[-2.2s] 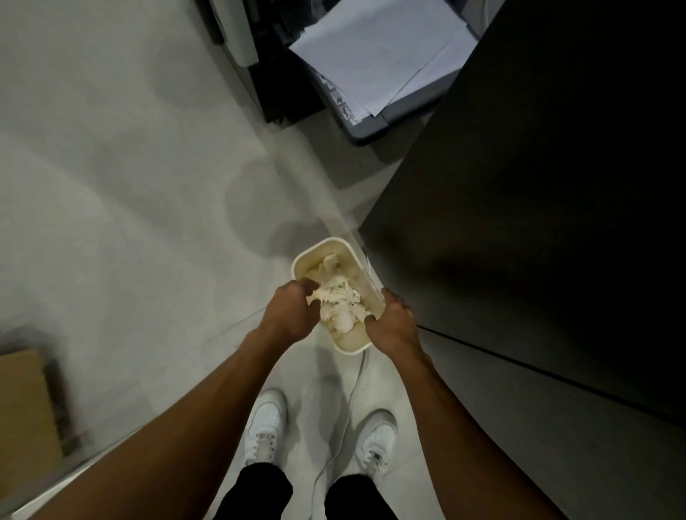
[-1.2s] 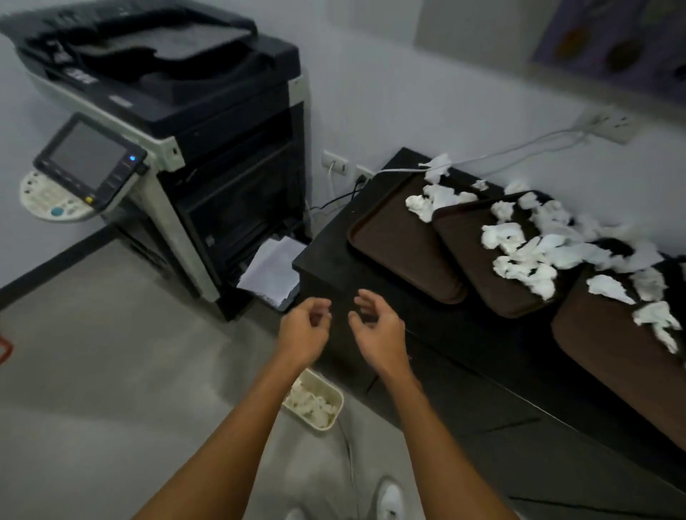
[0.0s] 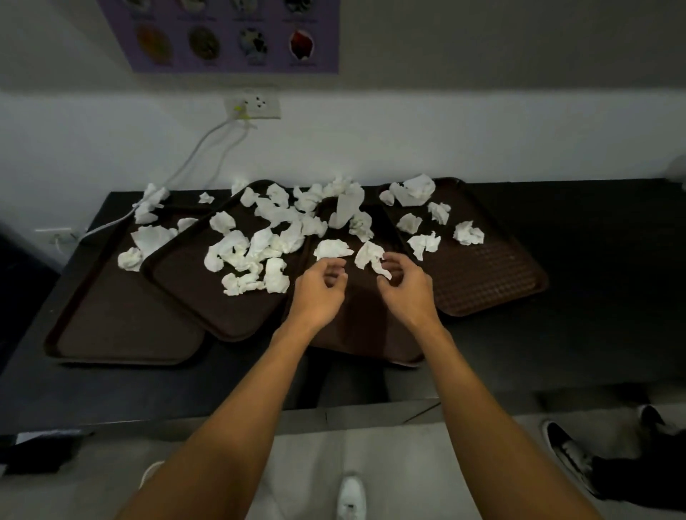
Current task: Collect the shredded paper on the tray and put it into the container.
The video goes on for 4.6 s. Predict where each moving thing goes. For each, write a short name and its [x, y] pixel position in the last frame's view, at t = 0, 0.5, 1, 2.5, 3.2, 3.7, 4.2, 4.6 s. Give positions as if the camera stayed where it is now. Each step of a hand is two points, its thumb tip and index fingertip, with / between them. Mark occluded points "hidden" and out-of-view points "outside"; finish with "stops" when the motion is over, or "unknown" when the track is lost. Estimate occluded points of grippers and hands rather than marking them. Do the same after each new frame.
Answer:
crumpled white paper wad: [398, 297] [410, 283] [412, 272] [104, 419] [50, 505] [129, 485] hidden hidden
twisted white paper scrap: [372, 256] [372, 256] [378, 257] [91, 417] outside outside [116, 519] [139, 493]
left hand: [343, 275]/[344, 265] [359, 267]/[359, 258] [384, 263]/[379, 240] [85, 422]/[82, 412] outside/[30, 519] [88, 517]/[83, 513] [116, 514]/[112, 513] [137, 492]/[132, 490]
right hand: [379, 278]/[385, 257] [415, 294]/[402, 271] [404, 277]/[408, 263] [138, 396]/[139, 376] [81, 496]/[74, 481] [138, 488]/[135, 476] [178, 487]/[176, 468] [197, 487]/[201, 467]

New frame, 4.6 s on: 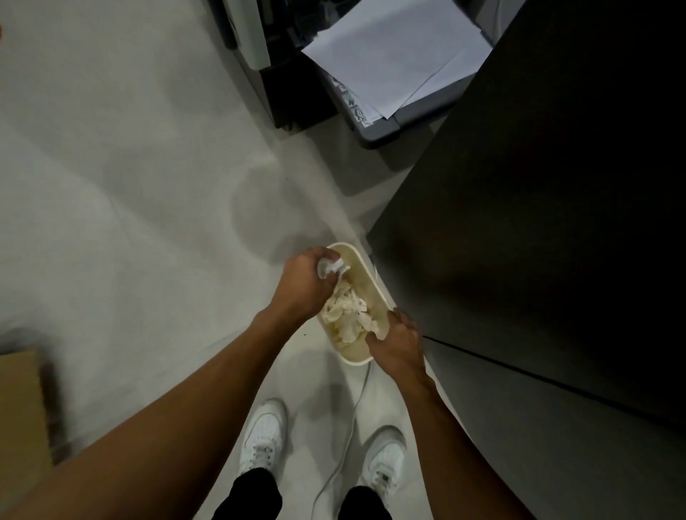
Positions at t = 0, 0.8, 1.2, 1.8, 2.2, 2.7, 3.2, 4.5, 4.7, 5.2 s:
small crumpled white paper scrap: hidden hidden hidden hidden hidden hidden hidden [356, 223] [312, 235] [307, 258]
small crumpled white paper scrap: hidden hidden hidden hidden hidden hidden hidden [668, 385] [422, 289] [370, 280]
left hand: [339, 271]/[335, 259] [339, 307]/[345, 291] unknown
right hand: [368, 334]/[384, 316] [388, 351]/[407, 303] unknown

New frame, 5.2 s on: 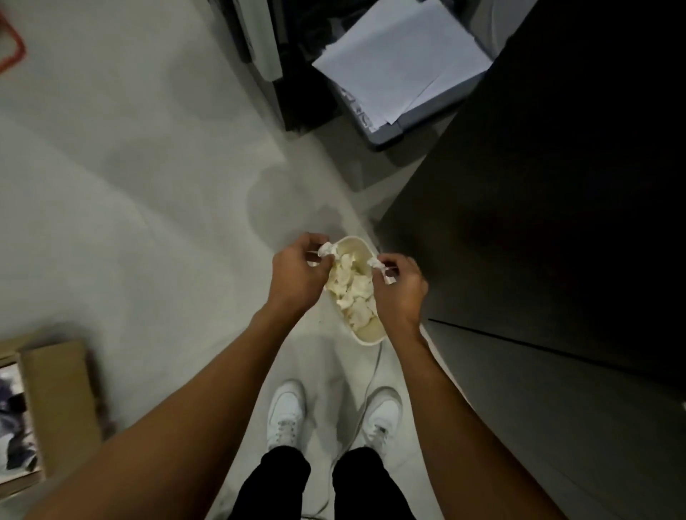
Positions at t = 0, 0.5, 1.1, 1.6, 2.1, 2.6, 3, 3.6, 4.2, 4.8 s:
small crumpled white paper scrap: [327, 251] [330, 267] hidden hidden hidden hidden hidden hidden hidden hidden
left hand: [332, 256]/[328, 243] [334, 270]/[330, 261] [337, 291]/[340, 278] [362, 311]/[364, 298] unknown
right hand: [380, 270]/[381, 261] [380, 306]/[396, 282] [386, 316]/[398, 290] [404, 329]/[431, 282] unknown

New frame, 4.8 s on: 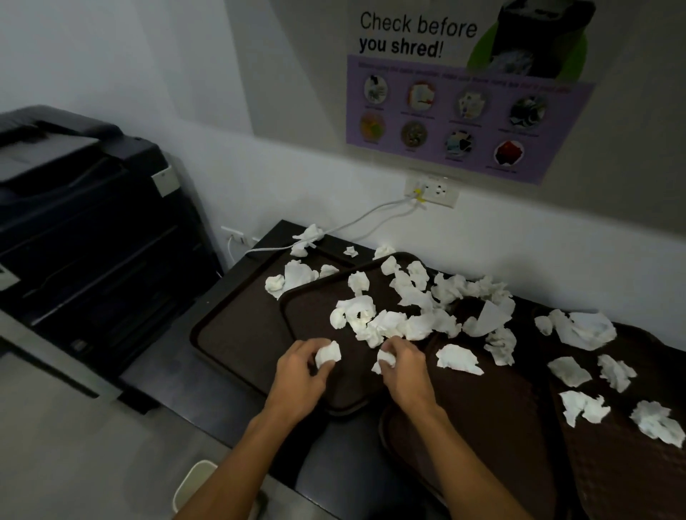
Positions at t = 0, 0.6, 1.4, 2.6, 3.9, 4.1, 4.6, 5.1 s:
crumpled white paper wad: [328, 354] [217, 394] [90, 495] [170, 507] hidden hidden hidden hidden
folded white paper scrap: [384, 361] [260, 394] [140, 490] hidden hidden hidden hidden hidden
left hand: [333, 365]/[332, 346] [221, 401]/[221, 382] [90, 497]/[95, 479] [171, 505]/[170, 502] [131, 499]/[135, 483] [120, 469]/[124, 453] [225, 385]/[231, 363] [362, 355]/[368, 339]
right hand: [384, 364]/[383, 351] [257, 394]/[257, 378] [137, 491]/[140, 479] [221, 504]/[227, 480] [157, 492]/[172, 457] [143, 473]/[156, 435] [269, 395]/[286, 363] [432, 372]/[444, 350]

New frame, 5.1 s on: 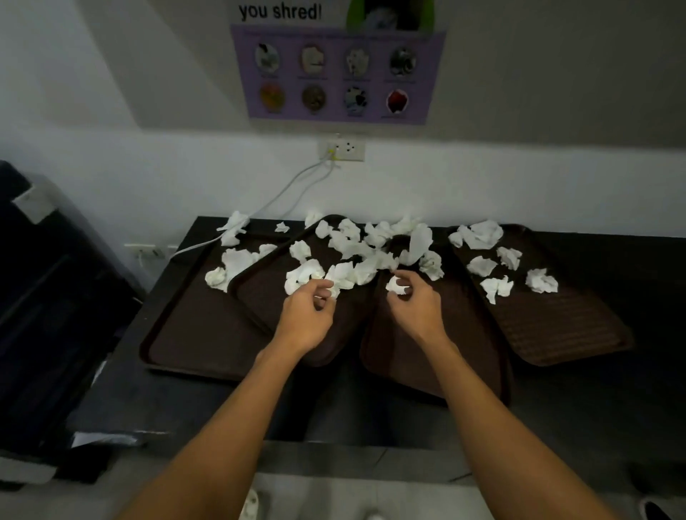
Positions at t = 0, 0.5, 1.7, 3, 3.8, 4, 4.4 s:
flattened white paper scrap: [398, 285] [388, 293] [370, 301] [167, 467] [218, 496] [224, 495] [220, 504]
small white paper scrap: [332, 291] [331, 295] [309, 303] [95, 513] outside outside outside
left hand: [332, 299]/[332, 285] [338, 301]/[337, 288] [312, 305]/[309, 296] outside/[75, 516] outside outside outside
right hand: [391, 294]/[394, 274] [391, 293]/[393, 276] [373, 302]/[372, 289] [125, 502]/[119, 481] [195, 507]/[192, 499] [202, 508]/[201, 495] [199, 515]/[203, 502]

